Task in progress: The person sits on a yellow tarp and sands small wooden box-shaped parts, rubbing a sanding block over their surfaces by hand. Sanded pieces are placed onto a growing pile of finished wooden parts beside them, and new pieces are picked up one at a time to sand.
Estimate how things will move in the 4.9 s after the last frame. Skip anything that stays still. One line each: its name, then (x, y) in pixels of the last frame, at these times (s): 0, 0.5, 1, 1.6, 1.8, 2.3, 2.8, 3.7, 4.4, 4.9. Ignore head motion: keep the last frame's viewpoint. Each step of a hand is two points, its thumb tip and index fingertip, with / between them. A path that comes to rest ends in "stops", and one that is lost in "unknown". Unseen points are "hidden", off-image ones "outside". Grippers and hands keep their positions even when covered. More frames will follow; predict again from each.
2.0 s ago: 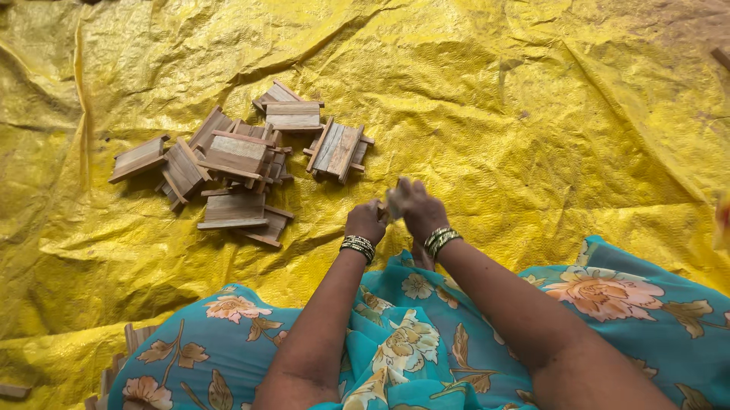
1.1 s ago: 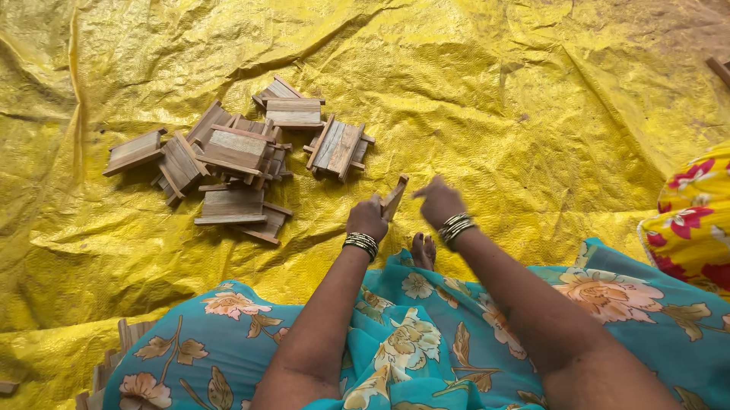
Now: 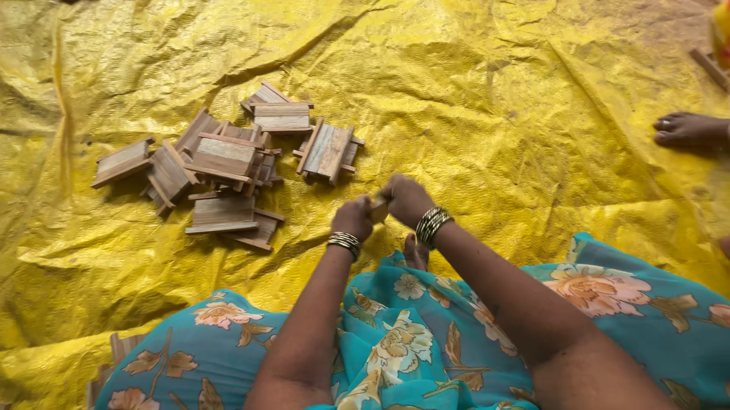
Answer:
small wooden panel with rails: (379, 210) (371, 206) (344, 194) (313, 147) (292, 130) (334, 189) (372, 211) (387, 214) stops
dark sandpaper pad: hidden (382, 203) (393, 186) (428, 170) (427, 132) (430, 189) (410, 194) (392, 195) (392, 196) (395, 211)
left hand: (368, 216)/(368, 206) (367, 198)/(364, 178) (335, 194)/(326, 188) (301, 152)/(295, 151) (278, 138)/(270, 134) (324, 194)/(319, 191) (367, 223)/(369, 209) (379, 224)/(380, 220) (381, 219)/(379, 218) (379, 217)/(376, 216)
right hand: (390, 199)/(378, 197) (381, 204)/(374, 207) (385, 181)/(374, 170) (426, 164)/(417, 153) (427, 133)/(416, 125) (428, 183)/(419, 174) (414, 202)/(406, 172) (401, 218)/(381, 190) (400, 216)/(382, 192) (409, 217)/(389, 187)

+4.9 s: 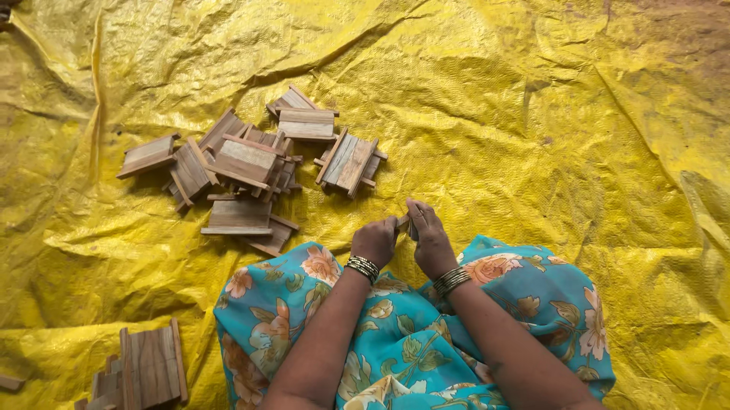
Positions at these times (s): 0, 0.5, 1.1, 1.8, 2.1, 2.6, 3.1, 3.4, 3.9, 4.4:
small wooden panel with rails: (401, 223) (403, 225) (410, 225) (399, 208) (412, 212) (403, 236) (399, 236) (399, 234) (400, 238) (406, 235)
dark sandpaper pad: (412, 227) (412, 221) (426, 226) (449, 211) (447, 216) (429, 239) (414, 235) (405, 233) hidden hidden
left hand: (395, 229)/(392, 228) (398, 232)/(397, 226) (396, 232)/(395, 228) (378, 212)/(369, 200) (399, 231)/(387, 197) (400, 241)/(398, 225) (399, 237)/(395, 230) (399, 245)/(398, 235) (399, 242)/(397, 231) (399, 240)/(398, 227)
right hand: (425, 234)/(409, 202) (418, 238)/(402, 210) (417, 223)/(407, 206) (434, 210)/(430, 200) (434, 215)/(433, 203) (419, 239)/(415, 226) (414, 236)/(404, 210) (414, 246)/(397, 212) (414, 239)/(402, 205) (426, 230)/(409, 201)

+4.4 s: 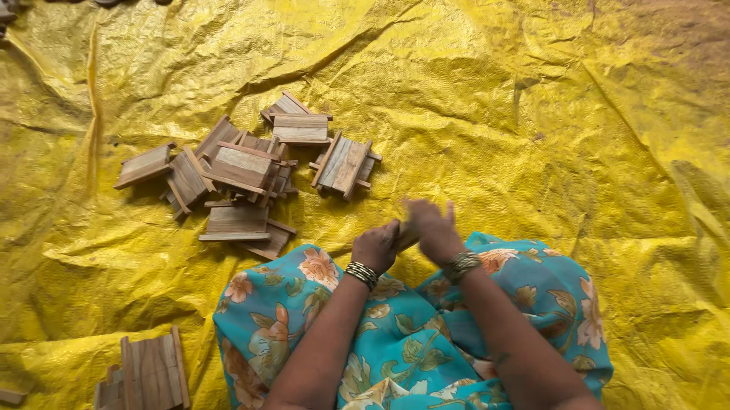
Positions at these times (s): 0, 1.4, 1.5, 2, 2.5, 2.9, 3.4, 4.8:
small wooden panel with rails: (404, 236) (397, 223) (397, 223) (394, 232) (399, 224) (402, 224) (395, 233) (395, 231)
dark sandpaper pad: hidden (451, 195) (444, 206) (402, 221) (395, 238) (396, 241) (404, 229) (402, 233)
left hand: (397, 241)/(396, 228) (386, 227)/(380, 216) (389, 229)/(380, 218) (396, 235)/(388, 227) (393, 233)/(388, 229) (396, 237)/(391, 235) (400, 237)/(393, 233) (395, 235)/(389, 229)
right hand: (423, 230)/(406, 201) (453, 199)/(451, 184) (436, 206)/(432, 191) (405, 235)/(394, 218) (402, 240)/(389, 228) (405, 236)/(395, 222) (410, 237)/(402, 222) (411, 238)/(399, 223)

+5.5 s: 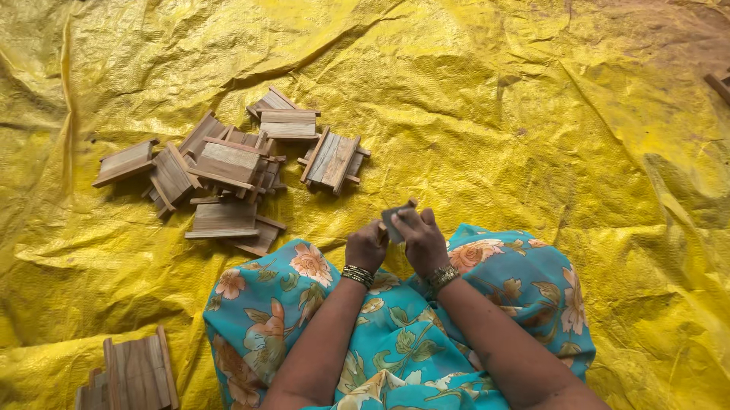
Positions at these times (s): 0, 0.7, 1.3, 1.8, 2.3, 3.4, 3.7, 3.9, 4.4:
small wooden panel with rails: (391, 224) (391, 224) (390, 221) (376, 222) (385, 221) stops
dark sandpaper pad: (396, 222) (393, 228) (441, 200) (382, 220) (400, 231) (392, 225) (389, 230) (385, 226) (414, 220)
left hand: (388, 231)/(381, 224) (382, 230)/(380, 220) (383, 223)/(370, 222) (376, 226)/(361, 217) (382, 228)/(362, 216) (374, 219)/(365, 214) (368, 214)/(363, 208) (366, 213)/(363, 198) (374, 220)/(367, 206)
right hand: (404, 232)/(390, 215) (405, 241)/(391, 226) (441, 201)/(439, 192) (388, 225)/(377, 205) (404, 238)/(398, 228) (397, 231)/(386, 222) (391, 237)/(386, 232) (390, 227)/(381, 219) (417, 222)/(408, 216)

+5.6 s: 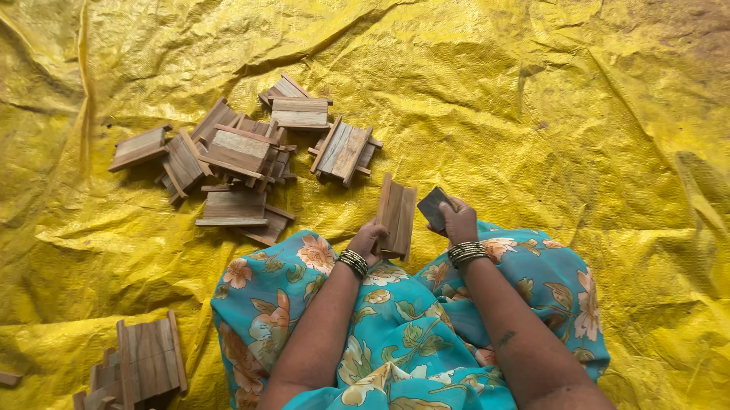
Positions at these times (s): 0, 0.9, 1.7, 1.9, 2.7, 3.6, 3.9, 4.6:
dark sandpaper pad: (435, 207) (395, 211) (404, 217) (404, 225) (423, 197) (405, 204) (403, 209) (404, 215)
left hand: (389, 232)/(393, 215) (382, 237)/(381, 215) (381, 236)/(377, 212) (384, 232)/(379, 209) (386, 222)/(387, 201) (402, 225)/(396, 219) stops
right hand: (438, 203)/(434, 192) (399, 218)/(386, 201) (405, 223)/(396, 206) (407, 235)/(395, 220) (418, 210)/(416, 189) (409, 225)/(398, 205) (407, 228)/(394, 211) (408, 227)/(395, 212)

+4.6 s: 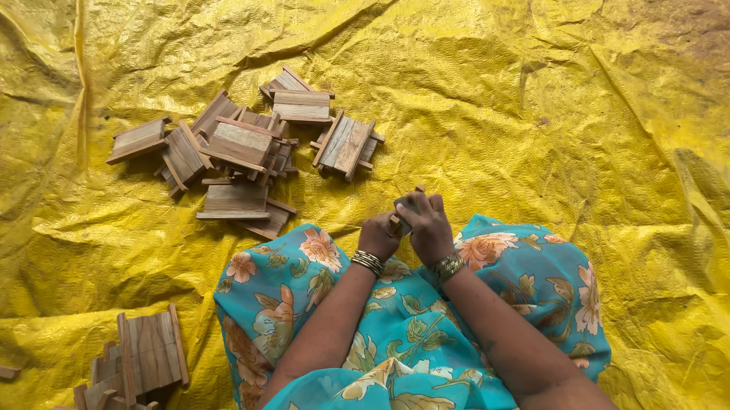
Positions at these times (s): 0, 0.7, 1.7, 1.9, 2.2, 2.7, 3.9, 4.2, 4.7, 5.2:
dark sandpaper pad: (405, 211) (400, 225) (419, 201) (410, 213) (406, 216) (415, 199) (385, 230) (384, 229) (478, 181) (418, 198)
right hand: (408, 222)/(396, 207) (404, 230)/(391, 217) (419, 204)/(424, 203) (412, 209)/(423, 207) (410, 217)/(416, 211) (421, 204)/(427, 206) (399, 234)/(389, 207) (395, 231)/(385, 204) (484, 190)/(474, 161) (433, 209)/(413, 178)

